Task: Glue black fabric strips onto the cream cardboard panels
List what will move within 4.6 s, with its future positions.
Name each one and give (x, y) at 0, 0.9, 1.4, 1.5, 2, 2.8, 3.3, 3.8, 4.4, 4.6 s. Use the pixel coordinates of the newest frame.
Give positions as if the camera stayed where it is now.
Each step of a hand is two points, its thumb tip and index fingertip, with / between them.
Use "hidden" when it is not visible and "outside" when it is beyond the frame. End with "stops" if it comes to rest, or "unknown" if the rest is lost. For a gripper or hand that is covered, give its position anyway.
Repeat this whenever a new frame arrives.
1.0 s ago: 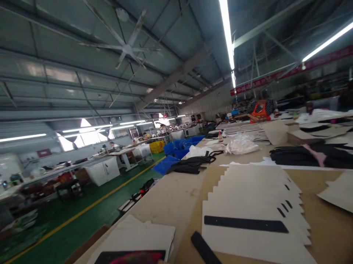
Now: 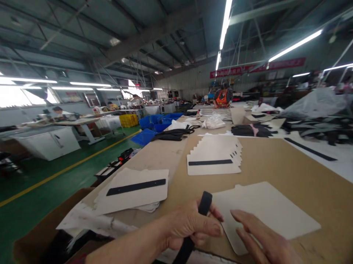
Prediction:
black fabric strip: (193, 231) (266, 233) (255, 205) (254, 205) (254, 205) (252, 205) (253, 203) stops
black fabric strip: (193, 231) (212, 230) (219, 206) (219, 205) (220, 207) (220, 208) (225, 211) (222, 206) (178, 220) (188, 219)
left hand: (224, 238)/(218, 218) (222, 242)/(223, 255) (225, 214)/(227, 214) (224, 213)/(226, 214) (226, 214)/(227, 217) (227, 215)/(227, 218) (227, 216)/(228, 218) (225, 213)/(224, 214) (225, 214)/(230, 211) (222, 222)/(235, 219)
right hand: (238, 237)/(228, 219) (308, 229)/(312, 239) (282, 195)/(282, 194) (280, 196)/(280, 194) (281, 196)/(279, 194) (280, 195)/(277, 192) (280, 197)/(278, 197) stops

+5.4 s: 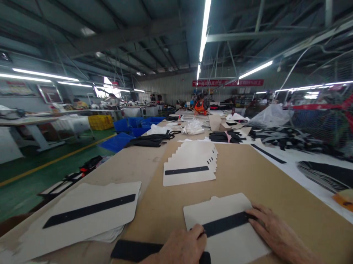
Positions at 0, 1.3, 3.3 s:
black fabric strip: (225, 224) (57, 228) (57, 228)
black fabric strip: (154, 253) (132, 251) (144, 144)
left hand: (202, 262)/(206, 241) (129, 192)/(148, 192) (162, 166)/(158, 166)
right hand: (251, 217)/(245, 211) (176, 195)/(176, 200) unknown

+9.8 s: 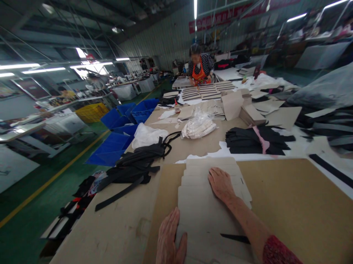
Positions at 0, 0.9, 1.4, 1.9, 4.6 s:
fanned stack of cream panels: (211, 219) (213, 220) (216, 222) (218, 242) outside
left hand: (181, 233)/(178, 214) (182, 234)/(179, 213) (182, 232)/(180, 213) (178, 223)/(175, 207) outside
right hand: (210, 175)/(209, 171) (248, 212)/(243, 201) outside/(272, 250) outside outside

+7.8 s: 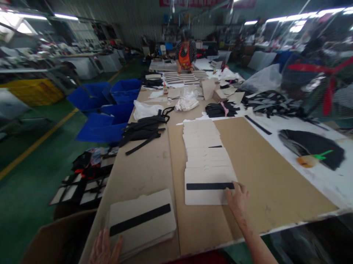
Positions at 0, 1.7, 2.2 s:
right hand: (226, 190)/(228, 183) (231, 190)/(234, 183) (194, 178)/(193, 172)

